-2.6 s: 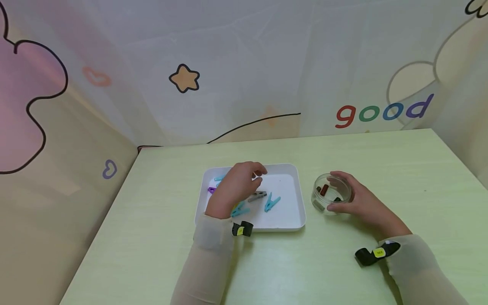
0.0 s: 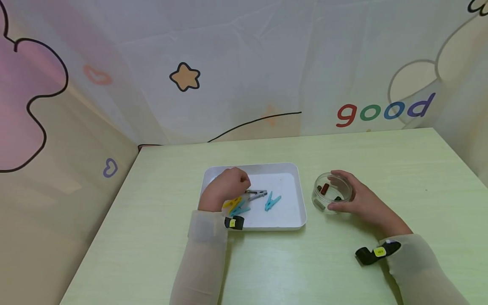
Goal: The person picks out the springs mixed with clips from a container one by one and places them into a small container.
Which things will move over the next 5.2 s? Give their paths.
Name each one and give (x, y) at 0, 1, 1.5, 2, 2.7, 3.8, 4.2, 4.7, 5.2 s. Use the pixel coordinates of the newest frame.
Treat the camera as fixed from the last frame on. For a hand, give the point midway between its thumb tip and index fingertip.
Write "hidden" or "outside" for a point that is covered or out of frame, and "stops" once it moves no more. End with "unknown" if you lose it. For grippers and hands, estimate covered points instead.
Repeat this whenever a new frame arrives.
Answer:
left hand: (251, 184) (250, 184) (249, 185) (247, 182) (250, 181) (253, 180) (256, 179) (260, 176) (262, 174)

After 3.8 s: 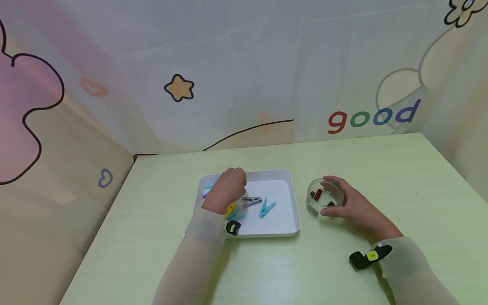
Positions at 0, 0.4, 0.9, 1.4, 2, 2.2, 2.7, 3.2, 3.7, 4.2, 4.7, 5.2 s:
small reddish-brown spring: hidden hidden (250, 181) (252, 180) (257, 179) (260, 179) (266, 181) (271, 183) (277, 186) (283, 187) (287, 189) (293, 191)
left hand: (247, 186) (250, 185) (254, 182) (256, 180) (262, 179) (265, 179) (270, 180) (276, 183) (281, 184) (285, 186) (289, 187) (294, 189)

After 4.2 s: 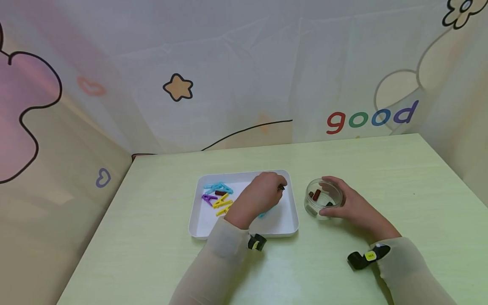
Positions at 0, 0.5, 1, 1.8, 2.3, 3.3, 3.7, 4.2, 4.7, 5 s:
small reddish-brown spring: (281, 187) (286, 189) (291, 191) (298, 192) (301, 191) (305, 192) (308, 193) (311, 194) (314, 197) (317, 197)
left hand: (284, 186) (288, 187) (293, 189) (299, 190) (301, 189) (306, 190) (308, 191) (310, 193) (314, 194) (318, 194)

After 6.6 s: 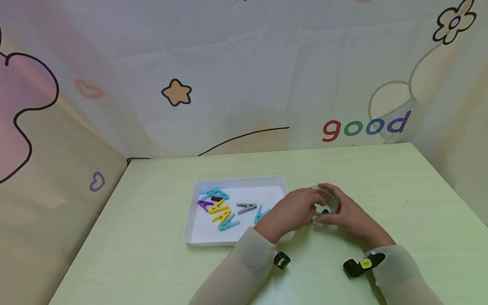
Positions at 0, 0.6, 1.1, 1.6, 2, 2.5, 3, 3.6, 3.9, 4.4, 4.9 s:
left hand: (317, 203) (317, 203) (316, 202) (314, 202) (311, 202) (306, 200) (302, 197) (297, 194) (294, 192) (292, 191) (287, 188)

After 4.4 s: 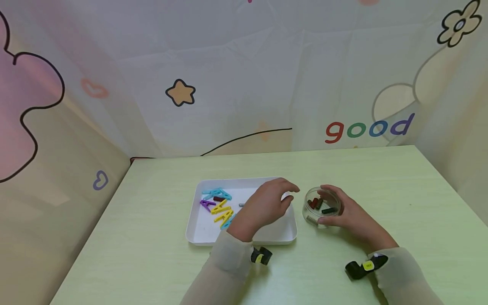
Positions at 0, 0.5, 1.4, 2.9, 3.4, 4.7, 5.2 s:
left hand: (295, 192) (290, 189) (280, 186) (266, 185) (261, 184) (251, 184) (246, 184)

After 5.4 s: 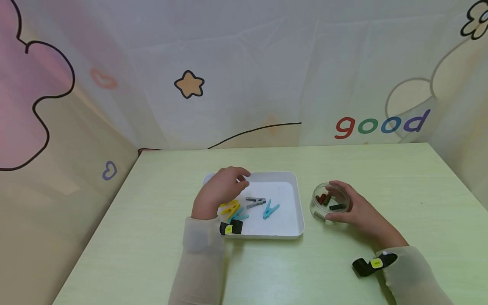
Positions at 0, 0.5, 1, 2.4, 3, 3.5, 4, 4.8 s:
left hand: (251, 178) (242, 181) (237, 184) (234, 188) (233, 187) (230, 192) (232, 191) (234, 188)

